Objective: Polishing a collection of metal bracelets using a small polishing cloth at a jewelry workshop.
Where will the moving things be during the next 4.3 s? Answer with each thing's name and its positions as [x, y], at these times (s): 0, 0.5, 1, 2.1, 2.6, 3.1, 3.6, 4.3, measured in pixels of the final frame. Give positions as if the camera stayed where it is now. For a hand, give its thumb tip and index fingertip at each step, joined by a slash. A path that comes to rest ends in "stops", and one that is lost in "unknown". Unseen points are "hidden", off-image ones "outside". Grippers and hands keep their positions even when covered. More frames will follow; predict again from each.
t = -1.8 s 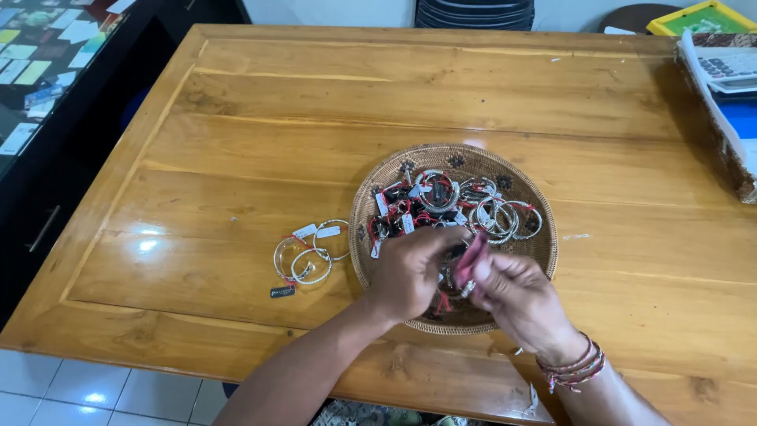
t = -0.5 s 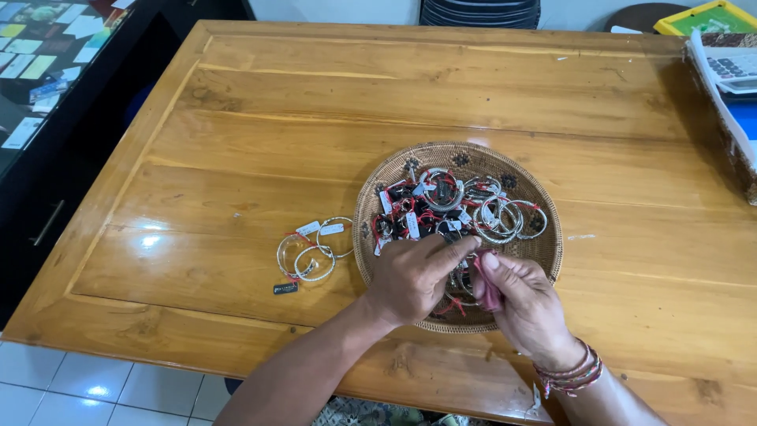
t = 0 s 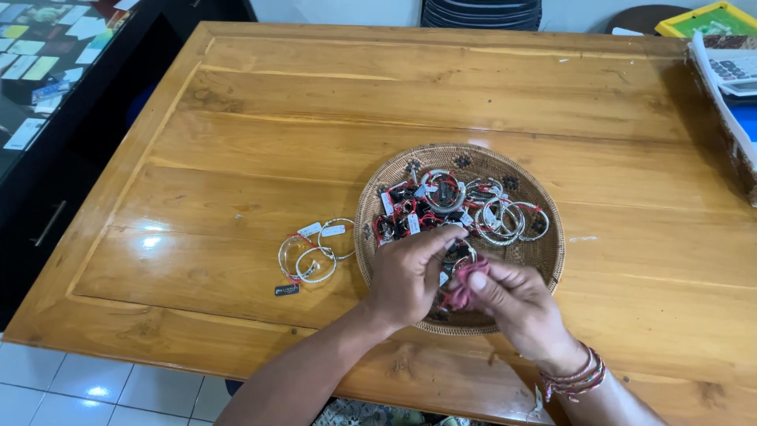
dark pink polishing cloth: [464, 285] [475, 295] [483, 300] [478, 298] [494, 311] [473, 297] [465, 299] [481, 305]
silver bracelet with red string and tags: [460, 257] [465, 274] [468, 284] [465, 274] [475, 286] [457, 249] [464, 256] [467, 282]
left hand: [438, 247]/[460, 230] [445, 259]/[474, 238] [463, 270]/[481, 246] [449, 258]/[475, 241] [465, 279]/[487, 258] [449, 238]/[465, 223] [449, 245]/[465, 230] [449, 264]/[479, 254]
right hand: [474, 281]/[454, 284] [477, 282]/[463, 307] [485, 265]/[476, 298] [486, 267]/[466, 300] [485, 271]/[482, 312] [467, 286]/[472, 275] [462, 288]/[466, 302] [486, 288]/[466, 304]

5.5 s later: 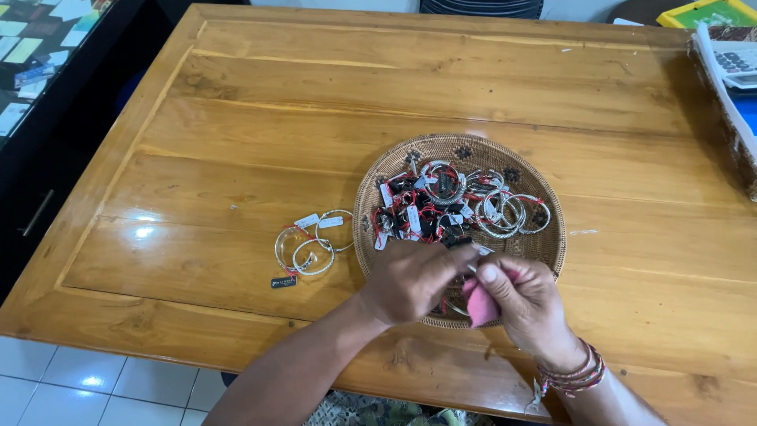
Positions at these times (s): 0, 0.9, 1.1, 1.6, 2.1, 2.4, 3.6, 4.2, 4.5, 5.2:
dark pink polishing cloth: [481, 302] [483, 289] [469, 292] [474, 300] [464, 280] [451, 277] [501, 219] [495, 225] [500, 224] [481, 264]
silver bracelet with red string and tags: [468, 273] [468, 270] [465, 255] [459, 260] [467, 250] [460, 245] [474, 215] [471, 218] [470, 220] [472, 239]
round woven basket of jewelry: [459, 230] [459, 230] [459, 230] [459, 230] [459, 230] [459, 230] [475, 216] stops
left hand: [457, 263]/[470, 249] [452, 258]/[476, 229] [467, 257]/[460, 231] [451, 238]/[466, 235] [465, 256]/[470, 241] [445, 233]/[458, 233] [466, 198]/[483, 196] [461, 212]/[480, 208] [460, 215]/[484, 210] [488, 243]/[490, 239]
right hand: [483, 270]/[466, 287] [496, 257]/[478, 273] [480, 272]/[474, 277] [463, 293]/[465, 298] [471, 285]/[458, 278] [453, 287]/[449, 278] [499, 211]/[485, 233] [489, 219]/[481, 242] [489, 225]/[477, 249] [465, 274]/[453, 268]

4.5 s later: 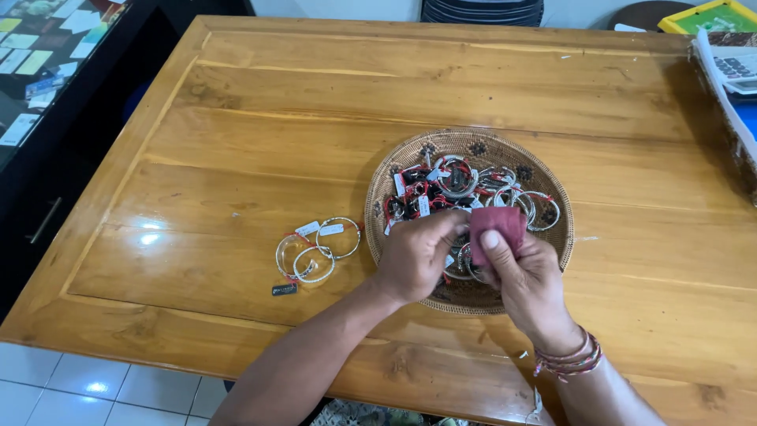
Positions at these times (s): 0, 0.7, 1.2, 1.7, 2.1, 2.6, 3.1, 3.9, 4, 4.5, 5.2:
dark pink polishing cloth: [497, 232] [477, 272] [472, 284] [497, 253] [513, 250] [505, 252] [496, 259] [492, 242] [483, 253] [496, 247] [495, 248]
silver bracelet with red string and tags: [466, 228] [468, 247] [457, 255] [467, 254] [476, 254] [473, 255] [474, 268] [468, 236] [459, 235] [462, 227] [476, 227]
left hand: [456, 223]/[480, 218] [484, 251]/[486, 247] [482, 275]/[474, 240] [459, 242]/[490, 224] [465, 253]/[473, 271] [466, 256]/[469, 270] [469, 266]/[475, 272] [469, 225]/[478, 237] [461, 221]/[471, 233] [467, 234]/[478, 233] [483, 245]/[489, 249]
right hand: [486, 232]/[474, 256] [461, 282]/[449, 276] [463, 291]/[452, 277] [472, 241]/[468, 280] [494, 241]/[485, 265] [489, 255]/[465, 254] [480, 261]/[474, 281] [477, 241]/[468, 246] [465, 253]/[461, 248] [482, 236]/[477, 247] [468, 252]/[479, 214]

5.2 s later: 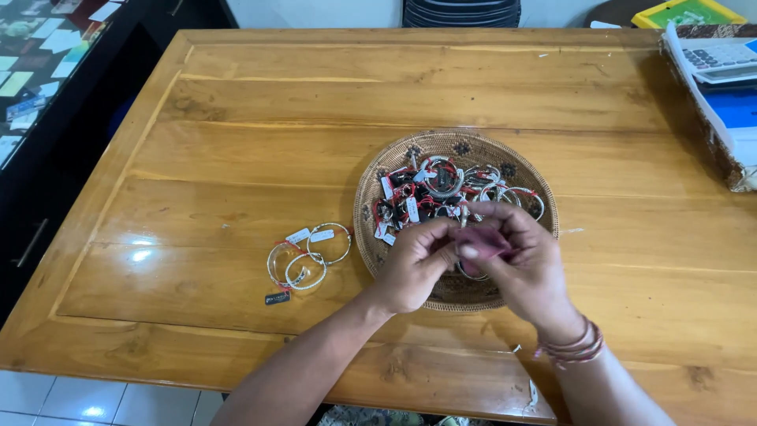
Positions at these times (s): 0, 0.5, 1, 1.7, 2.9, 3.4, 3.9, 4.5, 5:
dark pink polishing cloth: [481, 244] [487, 241] [498, 238] [513, 228] [513, 207] [479, 241] [480, 219] [486, 222] [483, 241]
silver bracelet with red string and tags: [462, 225] [466, 260] [473, 269] [497, 261] [462, 215] [459, 208] [471, 216] [469, 224] [462, 236]
left hand: [470, 242]/[477, 246] [476, 261]/[481, 272] [482, 264]/[485, 278] [492, 277]/[493, 290] [454, 239]/[466, 244] [454, 234]/[465, 237] [467, 247]/[476, 253] [467, 251]/[476, 255] [457, 244]/[470, 255]
right hand: [456, 250]/[465, 212] [467, 239]/[469, 215] [480, 227]/[469, 228] [504, 207]/[501, 257] [502, 215]/[498, 216] [459, 234]/[462, 266] [474, 232]/[473, 230] [483, 223]/[483, 207] [477, 234]/[473, 218]

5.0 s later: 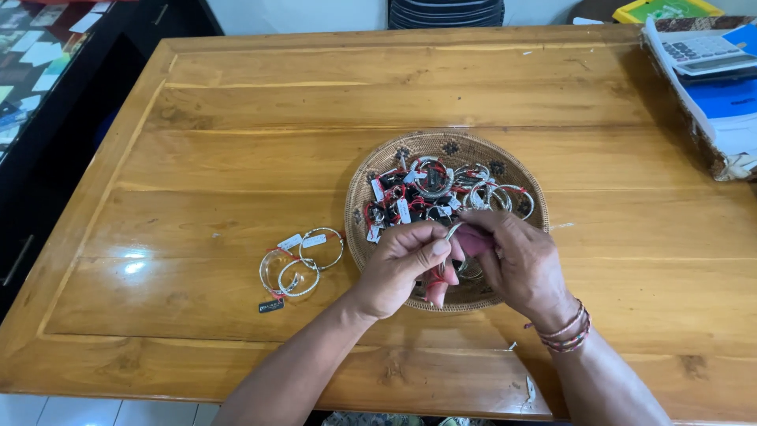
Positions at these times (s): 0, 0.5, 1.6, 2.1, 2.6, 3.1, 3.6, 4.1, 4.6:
dark pink polishing cloth: [473, 240] [473, 254] [463, 251] [464, 249] [463, 249] [466, 247] [450, 262] [468, 245] [474, 247]
silver bracelet with red string and tags: [452, 237] [451, 272] [445, 227] [447, 225] [442, 266] [440, 265] [442, 224] [451, 229] [450, 240]
left hand: [447, 245]/[461, 255] [450, 249]/[451, 269] [440, 232]/[447, 248] [441, 232]/[446, 251] [441, 234]/[443, 254] [441, 236]/[443, 255] [432, 231]/[439, 249] [443, 236]/[447, 257] [443, 238]/[446, 261]
right hand: [468, 233]/[462, 218] [468, 243]/[465, 239] [451, 244]/[446, 228] [441, 251]/[440, 241] [464, 246]/[465, 239] [461, 238]/[462, 249] [436, 257]/[436, 272] [454, 237]/[460, 248] [466, 237]/[473, 233]

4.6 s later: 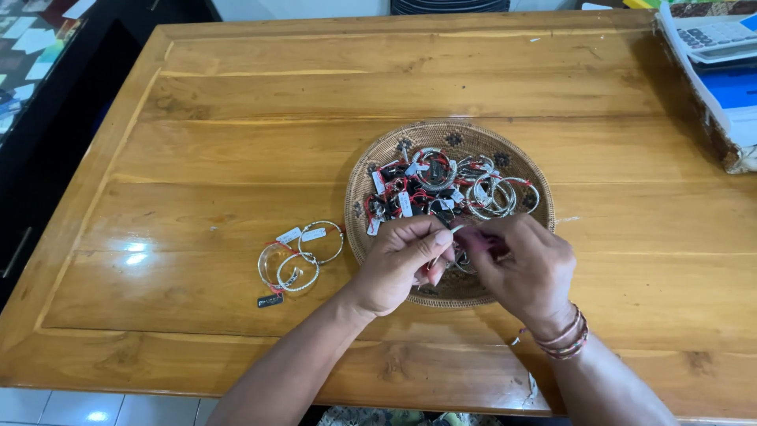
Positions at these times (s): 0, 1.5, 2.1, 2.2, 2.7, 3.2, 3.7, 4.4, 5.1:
dark pink polishing cloth: [478, 243] [476, 245] [469, 241] [460, 251] [454, 262] [481, 228] [477, 223] [472, 227] [470, 234]
silver bracelet with red string and tags: [454, 235] [456, 241] [456, 235] [455, 233] [450, 227] [455, 221] [456, 217] [451, 225] [454, 231]
left hand: [447, 234]/[450, 258] [449, 243]/[446, 270] [448, 243]/[446, 268] [448, 243]/[448, 267] [443, 236]/[445, 261] [449, 244]/[453, 247] [446, 234]/[455, 241] [447, 245]/[452, 265] [452, 251]/[453, 273]
right hand: [470, 232]/[478, 229] [471, 234]/[484, 244] [464, 240]/[474, 254] [442, 248]/[454, 278] [438, 260]/[447, 279] [464, 229]/[465, 241] [472, 219]/[466, 235] [466, 229]/[465, 227] [470, 230]/[468, 226]

